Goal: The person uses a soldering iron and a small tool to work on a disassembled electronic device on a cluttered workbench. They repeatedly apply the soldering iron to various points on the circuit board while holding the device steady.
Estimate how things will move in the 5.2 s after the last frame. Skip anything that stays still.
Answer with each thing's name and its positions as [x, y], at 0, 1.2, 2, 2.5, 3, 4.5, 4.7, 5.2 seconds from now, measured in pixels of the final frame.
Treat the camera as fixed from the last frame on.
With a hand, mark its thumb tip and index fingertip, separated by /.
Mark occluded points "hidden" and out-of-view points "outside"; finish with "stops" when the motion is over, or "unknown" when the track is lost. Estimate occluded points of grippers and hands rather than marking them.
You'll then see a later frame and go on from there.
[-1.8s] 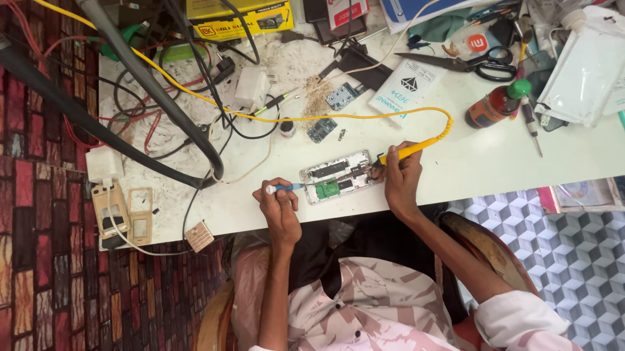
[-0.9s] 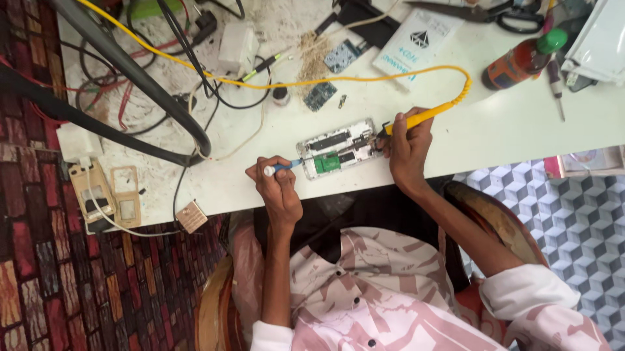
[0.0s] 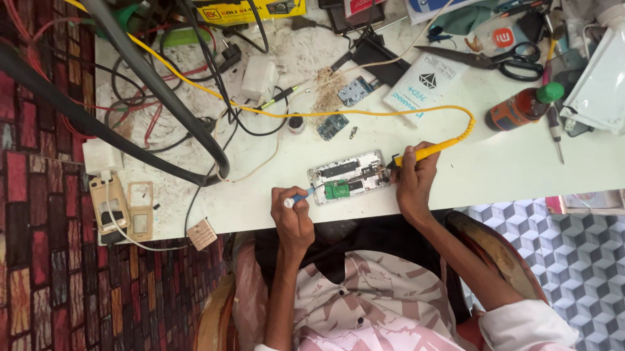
small blue screwdriver: [299, 198] [307, 214] [284, 180] [282, 185] [280, 190] [280, 190] [280, 190] [292, 199]
left hand: [300, 198]/[304, 191] [301, 219]/[311, 209] [276, 211]/[294, 183] [327, 204]/[317, 163] [333, 204]/[319, 192] [318, 212]/[324, 185] [321, 217]/[325, 184] [290, 209]/[282, 207]
right hand: [411, 148]/[412, 150] [419, 149]/[416, 151] [424, 138]/[418, 142] [431, 134]/[422, 136] [435, 135]/[425, 140] [434, 140]/[423, 149] [435, 141]/[423, 151] [424, 142]/[417, 145]

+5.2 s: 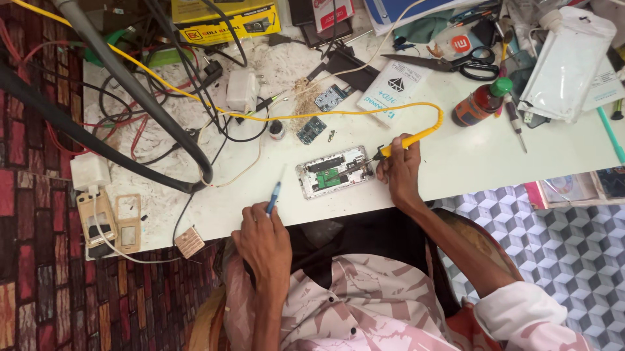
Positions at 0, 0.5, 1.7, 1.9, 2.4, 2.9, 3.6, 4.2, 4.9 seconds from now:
yellow soldering iron: [396, 146] [399, 151] [403, 155] [403, 156] [399, 158] [399, 165] [400, 161] [397, 170] [363, 165]
small blue screwdriver: [274, 195] [282, 182] [299, 181] [298, 185] [303, 190] [304, 186] [304, 188] [305, 186] [305, 182]
left hand: [274, 207]/[267, 206] [270, 183]/[279, 177] [293, 183]/[299, 179] [292, 186]/[297, 181] [300, 188]/[304, 186] [304, 185]/[307, 185] [302, 189]/[304, 185] [304, 186]/[306, 183] [306, 181]/[311, 177]
right hand: [400, 136]/[394, 140] [404, 142]/[400, 144] [408, 146]/[402, 149] [409, 146]/[403, 149] [403, 147]/[400, 152] [400, 155]/[403, 160] [404, 151]/[402, 154] [395, 162]/[401, 162] [341, 163]/[354, 163]

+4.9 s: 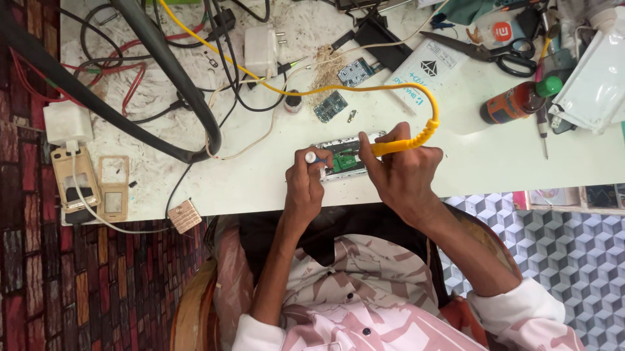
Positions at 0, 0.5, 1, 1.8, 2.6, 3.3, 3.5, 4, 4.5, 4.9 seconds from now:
yellow soldering iron: [386, 148] [419, 135] [424, 137] [427, 139] [424, 143] [418, 143] stops
small blue screwdriver: [318, 160] [319, 158] [313, 164] [310, 143] [309, 165] [301, 169] [303, 169] [305, 172] stops
left hand: [317, 158]/[321, 154] [315, 158]/[322, 151] [309, 163]/[315, 158] [304, 143]/[307, 140] [305, 161]/[309, 160] [296, 167]/[299, 164] [298, 167]/[300, 164] [301, 170]/[303, 166] stops
right hand: [362, 143]/[377, 144] [431, 115]/[418, 126] [440, 117]/[423, 131] [447, 123]/[428, 131] [442, 125]/[424, 136] [432, 127]/[418, 138] stops

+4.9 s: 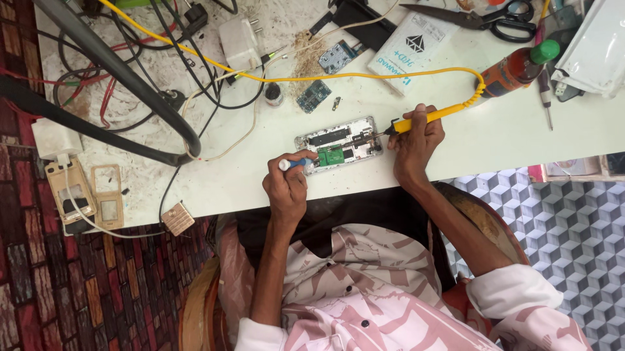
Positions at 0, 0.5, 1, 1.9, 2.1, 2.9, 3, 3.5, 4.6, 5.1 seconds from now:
yellow soldering iron: [409, 123] [408, 126] [407, 126] [389, 145] [382, 147] [412, 118] [418, 119] [412, 116] [407, 125] [407, 125]
right hand: [424, 104]/[411, 117] [419, 110]/[407, 123] [418, 109]/[408, 122] [388, 126]/[388, 139] [369, 137]/[378, 145] [422, 110]/[409, 115] [430, 106]/[415, 113] [418, 105]/[407, 113] [413, 116]/[405, 122] [412, 117]/[402, 122]

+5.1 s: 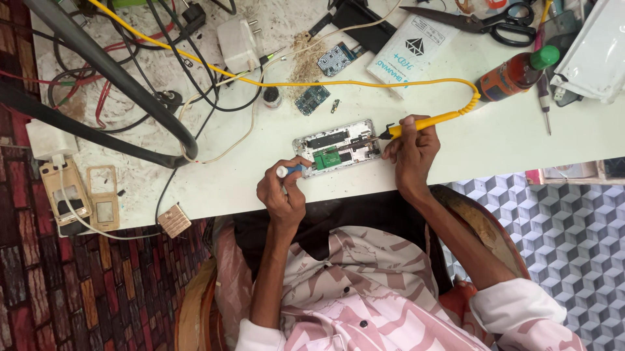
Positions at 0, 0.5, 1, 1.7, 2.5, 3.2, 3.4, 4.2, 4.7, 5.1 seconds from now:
right hand: [411, 120]/[401, 125] [410, 118]/[400, 124] [412, 119]/[402, 124] [406, 123]/[402, 127] [411, 123]/[403, 126] [410, 120]/[402, 124] [408, 119]/[400, 123] [395, 121]/[390, 122] [398, 119]/[391, 119] [399, 117]/[391, 120]

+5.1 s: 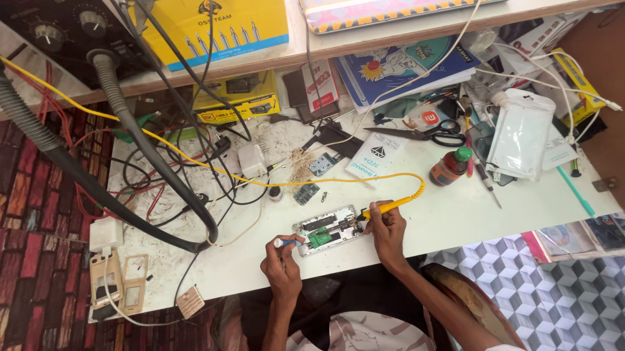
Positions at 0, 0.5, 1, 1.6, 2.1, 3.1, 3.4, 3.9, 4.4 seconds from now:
yellow soldering iron: [377, 211] [376, 210] [382, 209] [385, 209] [384, 204] stops
small blue screwdriver: [289, 243] [288, 241] [288, 241] [285, 242] [282, 240] [278, 227] [277, 227] [287, 224] [282, 194]
left hand: [286, 242]/[288, 237] [287, 241]/[287, 237] [287, 241]/[287, 236] [283, 243]/[283, 237] [280, 239]/[280, 233] [275, 226]/[278, 224] [272, 226]/[277, 224] [282, 224]/[290, 220] [281, 195]/[285, 191]
right hand: [373, 202]/[369, 205] [370, 200]/[367, 203] [383, 196]/[375, 203] [390, 192]/[382, 201] [389, 186]/[380, 197] stops

